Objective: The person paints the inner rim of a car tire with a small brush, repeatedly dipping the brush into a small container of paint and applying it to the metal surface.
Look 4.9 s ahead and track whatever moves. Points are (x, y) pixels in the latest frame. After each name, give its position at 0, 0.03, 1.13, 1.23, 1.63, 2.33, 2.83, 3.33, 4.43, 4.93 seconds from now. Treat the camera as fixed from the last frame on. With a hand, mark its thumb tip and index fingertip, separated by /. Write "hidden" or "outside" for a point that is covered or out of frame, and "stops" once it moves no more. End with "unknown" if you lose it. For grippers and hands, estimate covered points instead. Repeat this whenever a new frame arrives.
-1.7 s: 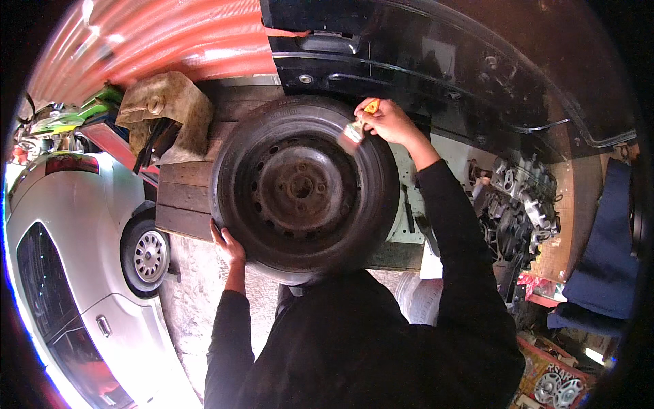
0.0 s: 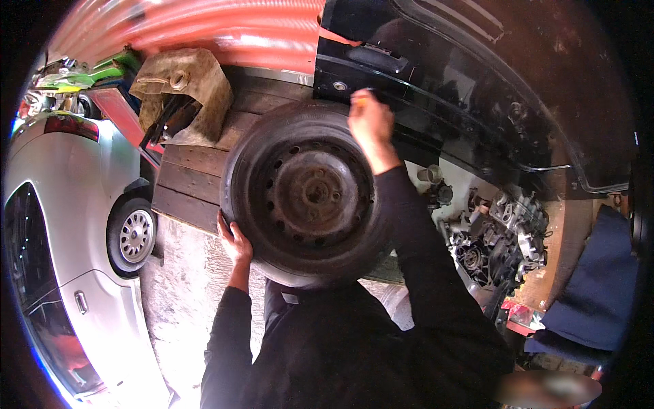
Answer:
paintbrush with orange handle: (360, 101) (346, 101) (222, 195) (217, 213) (226, 236) (201, 221) (216, 282) (239, 247) (247, 297) (298, 296)
left hand: (231, 223)/(217, 211) (233, 222)/(219, 210) (253, 251)/(254, 242) (254, 255)/(255, 247) (233, 271)/(231, 268) (226, 271)/(224, 267) (221, 279)/(219, 276) (216, 264)/(214, 260) (235, 300)/(231, 292) (253, 303)/(248, 297)
right hand: (354, 100)/(354, 96) (339, 103)/(338, 99) (216, 189)/(216, 187) (217, 193)/(215, 195) (233, 229)/(230, 224) (199, 246)/(191, 239) (219, 284)/(214, 275) (231, 270)/(224, 261) (253, 309)/(243, 302) (290, 317)/(284, 311)

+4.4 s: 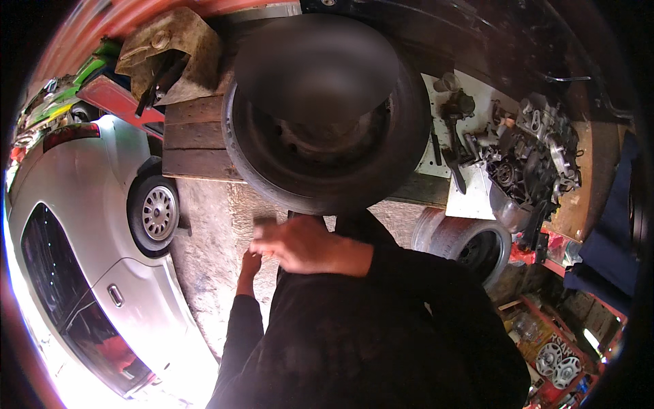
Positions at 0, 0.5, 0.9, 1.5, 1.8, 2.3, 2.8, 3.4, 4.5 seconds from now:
paintbrush with orange handle: (264, 235) (320, 225) (330, 266) (304, 280) (295, 266) (375, 199) (415, 170) (448, 115) (440, 58)
left hand: (262, 252)/(257, 244) (281, 252)/(276, 247) (287, 251)/(281, 246) (290, 266)/(284, 261) (289, 267)/(283, 263) (283, 258)/(277, 251) (282, 249)/(277, 245) (281, 252)/(276, 248) (269, 257)/(265, 253)
right hand: (272, 248)/(259, 241) (314, 251)/(307, 245) (336, 263)/(326, 259) (316, 271)/(303, 269) (304, 272)/(294, 271) (377, 191)/(371, 186) (418, 193)/(409, 187) (454, 108)/(450, 103) (426, 59)/(423, 53)

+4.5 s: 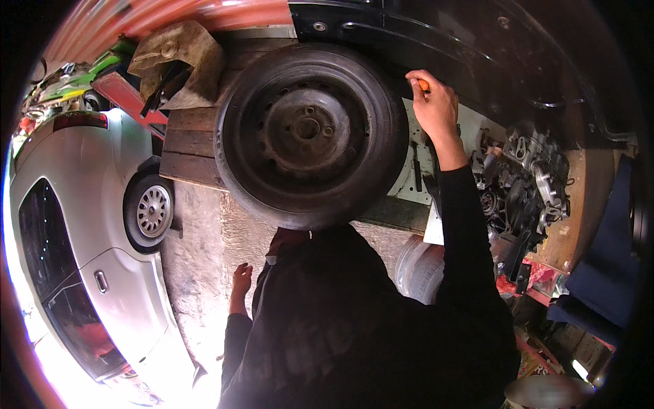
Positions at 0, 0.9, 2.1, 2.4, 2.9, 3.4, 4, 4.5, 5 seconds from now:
paintbrush with orange handle: (420, 85) (373, 45) (390, 38) (280, 78) (251, 85) (249, 95) (264, 85) (298, 33) (285, 33)
right hand: (406, 85)/(403, 80) (367, 33)/(369, 32) (384, 31)/(386, 30) (285, 58)/(284, 59) (237, 91)/(239, 88) (252, 88)/(250, 88) (267, 75)/(266, 74) (282, 19)/(287, 20) (272, 16)/(281, 18)

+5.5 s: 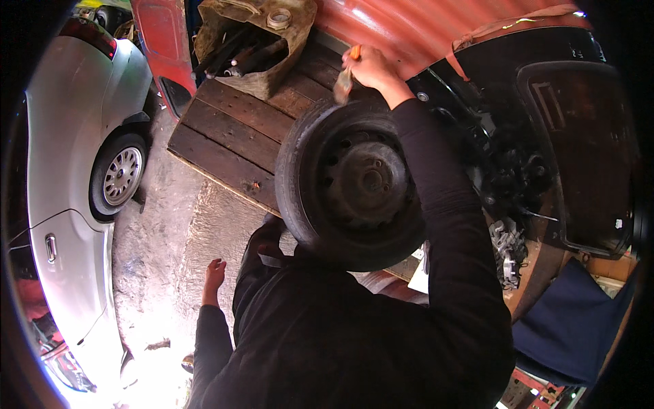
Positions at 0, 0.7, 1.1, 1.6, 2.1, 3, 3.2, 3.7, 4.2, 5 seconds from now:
paintbrush with orange handle: (347, 74) (284, 106) (374, 153) (411, 259) (432, 260) (447, 226) (426, 215) (381, 221) (379, 246) (387, 260)
small clear plastic cup: (448, 187) (448, 187) (448, 187) (448, 187) (440, 183) (436, 221) (389, 231) (331, 225) (330, 227) (357, 246)
left hand: (224, 263)/(220, 259) (211, 248)/(208, 244) (200, 209)/(198, 203) (409, 196)/(412, 181) (429, 193)/(444, 168) (423, 225)/(428, 195) (385, 235)/(371, 205) (342, 238)/(317, 199) (338, 239)/(324, 194) (356, 251)/(347, 212)
right hand: (339, 53)/(340, 52) (281, 113)/(281, 113) (392, 146)/(382, 142) (422, 267)/(417, 262) (440, 275)/(436, 270) (457, 238)/(453, 232) (444, 228)/(440, 223) (402, 227)/(400, 219) (383, 255)/(386, 245) (385, 264)/(388, 255)

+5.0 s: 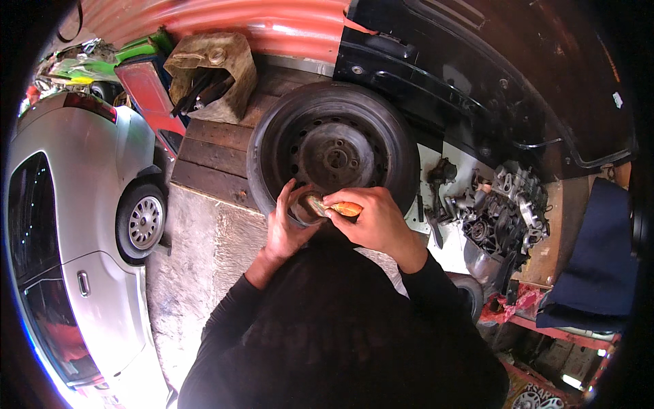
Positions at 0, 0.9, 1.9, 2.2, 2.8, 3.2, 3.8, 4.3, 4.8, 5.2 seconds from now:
paintbrush with orange handle: (329, 208) (331, 202) (336, 207) (346, 203) (350, 204) (350, 184) (287, 138) (290, 167) (301, 189) (304, 191)
small clear plastic cup: (307, 206) (310, 205) (306, 209) (310, 204) (307, 203) (286, 203) (235, 218) (237, 218) (262, 204) (266, 201)
left hand: (323, 220)/(292, 178) (325, 219)/(295, 175) (323, 221)/(294, 179) (322, 218)/(296, 175) (320, 219)/(293, 175) (304, 215)/(271, 178) (256, 222)/(216, 201) (259, 222)/(218, 203) (285, 211)/(248, 182) (287, 209)/(248, 179)
right hand: (329, 212)/(329, 202) (327, 208)/(327, 197) (338, 210)/(339, 200) (346, 208)/(348, 196) (354, 210)/(354, 200) (364, 187)/(364, 181) (290, 144)/(288, 141) (291, 167)/(290, 160) (303, 185)/(302, 182) (312, 198)/(309, 192)

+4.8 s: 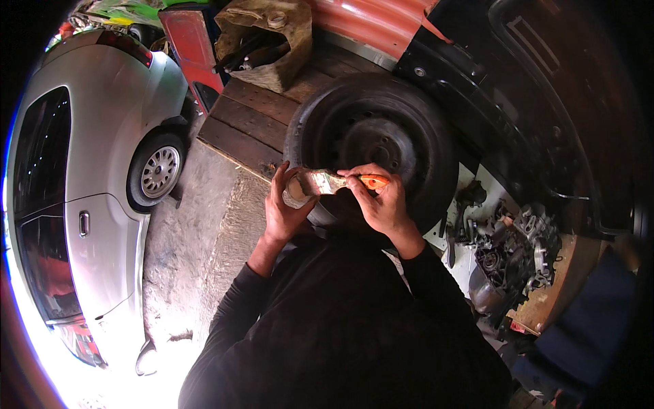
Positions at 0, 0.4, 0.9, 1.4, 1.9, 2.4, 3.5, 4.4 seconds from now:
paintbrush with orange handle: (344, 182) (350, 187) (350, 189) (348, 191) (352, 183) (345, 161) (363, 104) (374, 111)
small clear plastic cup: (297, 187) (303, 185) (304, 183) (303, 183) (306, 180) (266, 174) (265, 188) (284, 184)
left hand: (317, 198)/(286, 160) (321, 196)/(288, 157) (325, 195)/(291, 153) (322, 196)/(287, 155) (325, 192)/(291, 149) (287, 181)/(246, 150) (284, 195)/(244, 166) (303, 194)/(264, 161)
right hand: (348, 180)/(347, 175) (357, 197)/(356, 190) (358, 198)/(357, 191) (358, 199)/(355, 192) (361, 194)/(360, 187) (349, 170)/(347, 163) (365, 101)/(363, 100) (377, 109)/(374, 107)

